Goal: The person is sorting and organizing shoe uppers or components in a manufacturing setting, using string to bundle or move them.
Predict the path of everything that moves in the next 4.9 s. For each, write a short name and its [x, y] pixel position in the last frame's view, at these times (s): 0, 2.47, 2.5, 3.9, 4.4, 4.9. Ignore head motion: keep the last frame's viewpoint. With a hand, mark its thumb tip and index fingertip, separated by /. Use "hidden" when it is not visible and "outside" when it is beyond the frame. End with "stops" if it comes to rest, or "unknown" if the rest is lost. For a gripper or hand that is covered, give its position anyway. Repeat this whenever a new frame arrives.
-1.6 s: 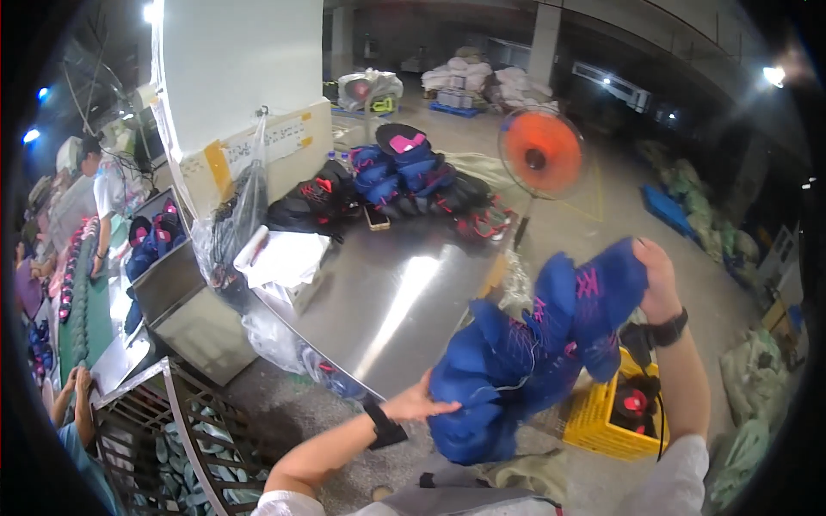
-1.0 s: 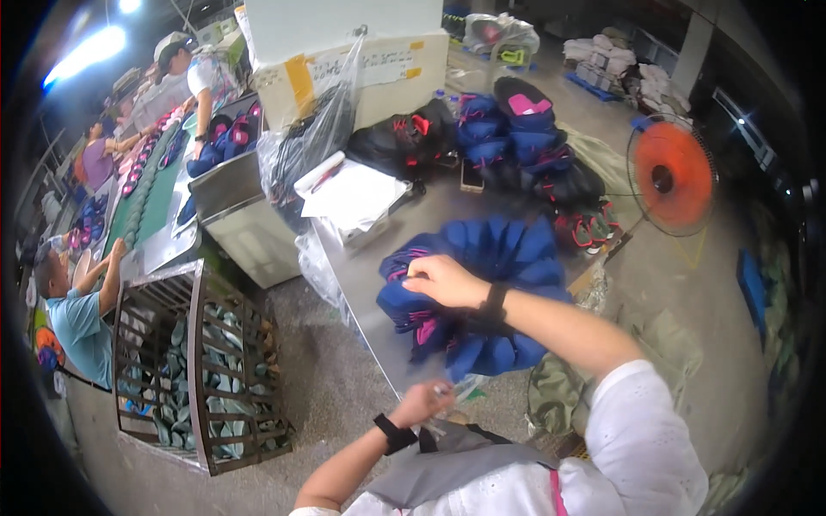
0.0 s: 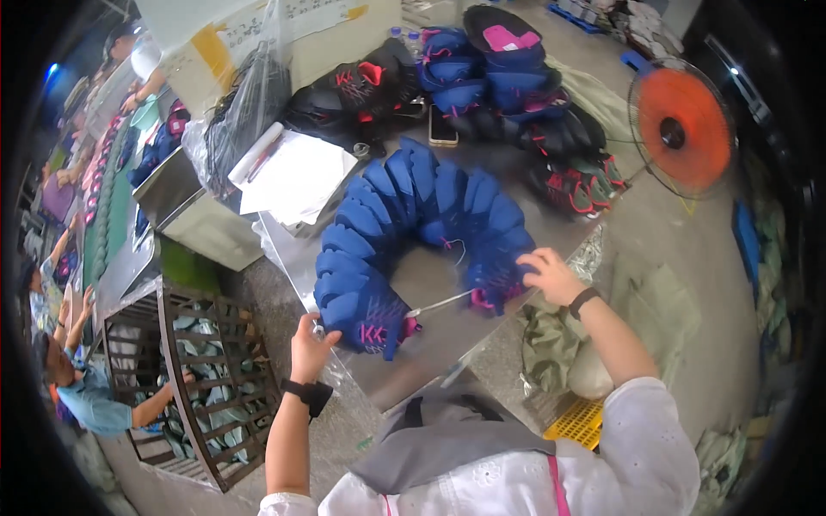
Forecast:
stack of blue shoe uppers: [361, 258] [372, 252] [372, 252] [367, 239] stops
stack of blue shoe uppers: [484, 226] [469, 195] [469, 195] [489, 185] [485, 189] [484, 189]
white string: [439, 304] [475, 291] [479, 289] [512, 251] [534, 260] [561, 302]
bunch of white strings: [318, 330] [472, 303] [476, 301] [415, 311] [454, 257] [454, 250]
left hand: [337, 336]/[317, 320] [476, 306]/[476, 300] [480, 307]/[478, 307] [438, 332]/[441, 326] [520, 257]/[527, 247] [511, 246]/[527, 239]
right hand: [540, 284]/[533, 283] [476, 279]/[482, 267] [477, 280]/[483, 269] [512, 279]/[517, 276] [540, 282]/[539, 282] [606, 371]/[606, 366]

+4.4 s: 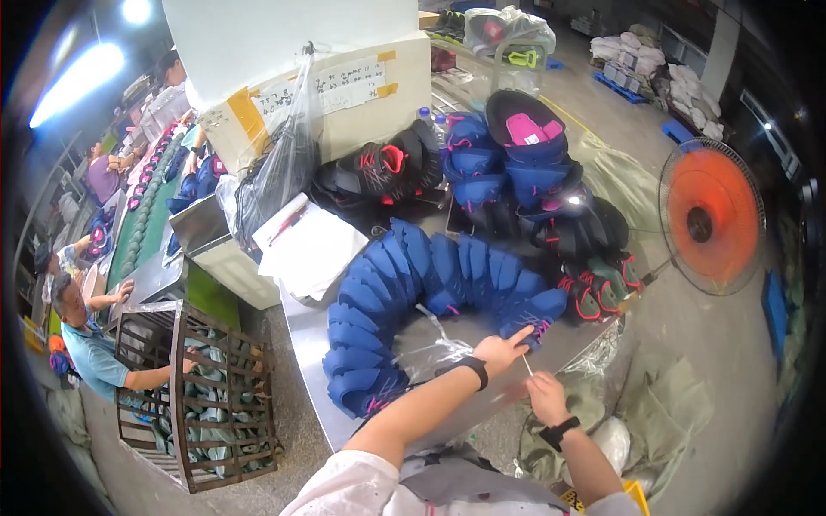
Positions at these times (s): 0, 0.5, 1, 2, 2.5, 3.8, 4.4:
stack of blue shoe uppers: [365, 316] [365, 316] [370, 301] [360, 322] [367, 316] [179, 324] [157, 167]
stack of blue shoe uppers: [497, 281] [498, 280] [508, 272] [504, 267] [508, 255] stops
white string: [527, 364] [557, 400] [510, 383] [430, 239] [414, 173] hidden hidden
bunch of white strings: [449, 348] [452, 340] [357, 331] [335, 312] [380, 326] hidden hidden
left hand: [514, 357]/[525, 348] [510, 344]/[527, 338] [419, 301]/[417, 290] [387, 291]/[391, 286] [367, 289]/[367, 276] [180, 397]/[181, 369] [146, 241]/[141, 226]
right hand: [528, 385]/[528, 386] [586, 474]/[587, 469] [469, 312]/[453, 294] [439, 227]/[446, 245] [396, 268]/[402, 274] [155, 345]/[160, 324] [148, 160]/[153, 148]

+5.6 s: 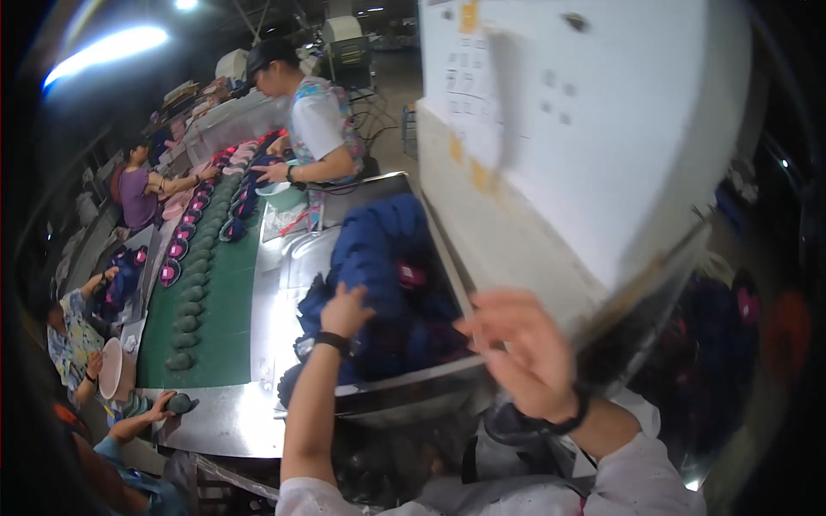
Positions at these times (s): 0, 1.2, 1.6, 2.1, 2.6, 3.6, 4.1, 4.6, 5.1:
stack of blue shoe uppers: [374, 258] [367, 283] stops
stack of blue shoe uppers: [671, 393] [691, 399] [680, 427] outside hidden hidden hidden [87, 445] [86, 379]
bunch of white strings: hidden [644, 375] [705, 437] hidden hidden hidden hidden hidden [78, 386]
left hand: [367, 310]/[360, 291] [688, 385]/[680, 383] [725, 389]/[720, 386] unknown
right hand: [493, 353]/[485, 321] [670, 481]/[669, 481] [730, 471]/[726, 474] unknown

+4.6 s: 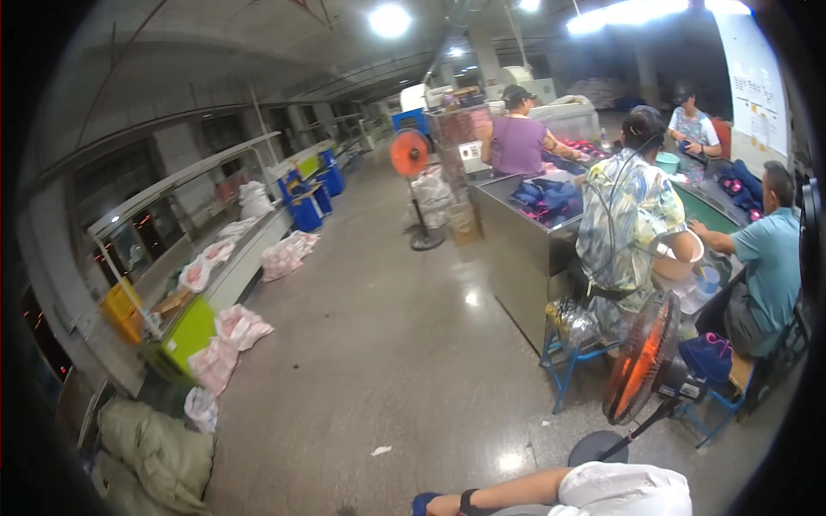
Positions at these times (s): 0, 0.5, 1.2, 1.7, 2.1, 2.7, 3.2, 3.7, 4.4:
stack of blue shoe uppers: [423, 504] [412, 366] [504, 178] [559, 208] [565, 202] [560, 200] [560, 200] hidden hidden
white string: hidden hidden [515, 144] [542, 210] [531, 204] [495, 264] [415, 440] outside hidden
bunch of white strings: hidden [390, 383] [453, 176] [500, 213] [487, 181] [517, 199] [454, 379] outside hidden
left hand: outside [368, 357]/[373, 359] [449, 154]/[452, 158] [512, 196]/[516, 193] [514, 186]/[518, 185] [531, 218]/[542, 213] [466, 407]/[464, 408] outside unknown
right hand: outside [439, 356]/[448, 361] [535, 138]/[535, 144] [531, 210]/[533, 216] [530, 211]/[534, 214] [413, 350]/[410, 351] [354, 464]/[353, 461] outside unknown

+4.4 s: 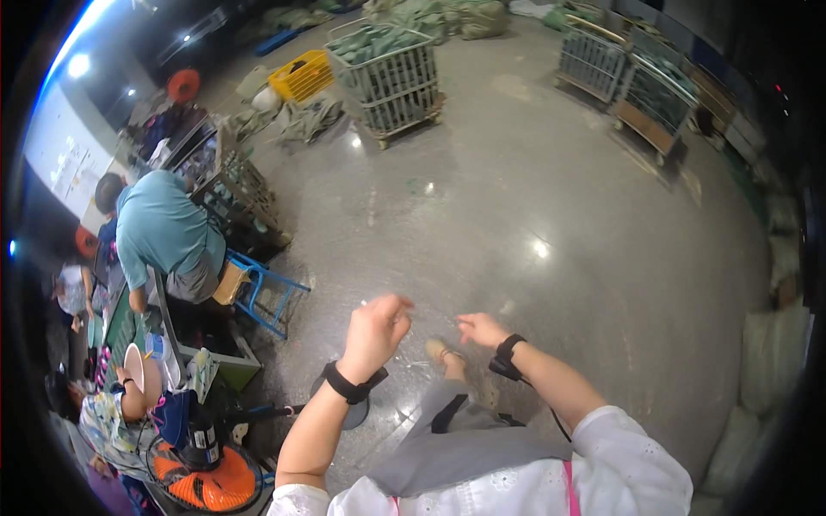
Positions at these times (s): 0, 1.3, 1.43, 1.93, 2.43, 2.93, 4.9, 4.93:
white string: [436, 320] [286, 124] [283, 106] [262, 89] [237, 99] [225, 93] hidden hidden
bunch of white strings: hidden [276, 131] [272, 116] [260, 96] [230, 105] [225, 93] [227, 118] [228, 117]
left hand: [404, 315]/[393, 322] [271, 123]/[277, 127] [275, 106]/[280, 110] [261, 92]/[262, 90] [228, 103]/[229, 106] [221, 93]/[223, 93] [226, 115]/[226, 124] [228, 114]/[227, 123]
right hand: [463, 327]/[459, 323] [298, 119]/[296, 124] [286, 107]/[285, 109] [259, 90]/[260, 94] [244, 95]/[245, 96] [227, 93]/[226, 90] [229, 104]/[230, 105] [230, 104]/[231, 104]

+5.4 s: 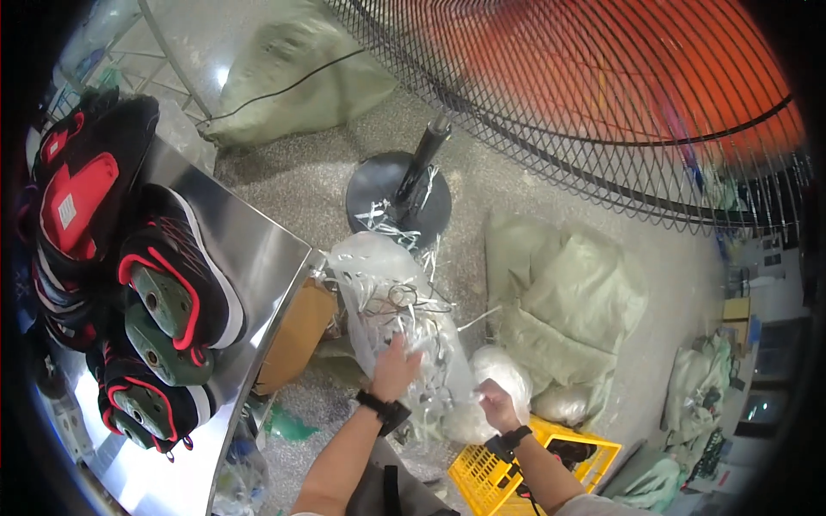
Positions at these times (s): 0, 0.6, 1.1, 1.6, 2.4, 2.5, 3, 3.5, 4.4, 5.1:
clear plastic bag of string scraps: [403, 322] [425, 322] [395, 323] [395, 326] [412, 311] [403, 302] [409, 220] [388, 367] hidden hidden
green woven sack: [413, 479] [413, 479] [413, 479] [413, 479] [413, 479] [413, 479] [413, 479] [373, 490] [385, 463] [374, 483]
left hand: [420, 359]/[406, 338] [438, 354]/[435, 353] [408, 365]/[395, 337] [439, 362]/[436, 362] [460, 358]/[463, 351] [447, 371]/[449, 360] outside outside [454, 503]/[456, 501] outside
right hand: [483, 395]/[477, 396] [491, 392]/[486, 389] [481, 375]/[475, 377] [477, 391]/[468, 390] [522, 330]/[519, 327] [516, 314]/[513, 314] [467, 281]/[462, 252] [436, 451]/[425, 435] outside outside

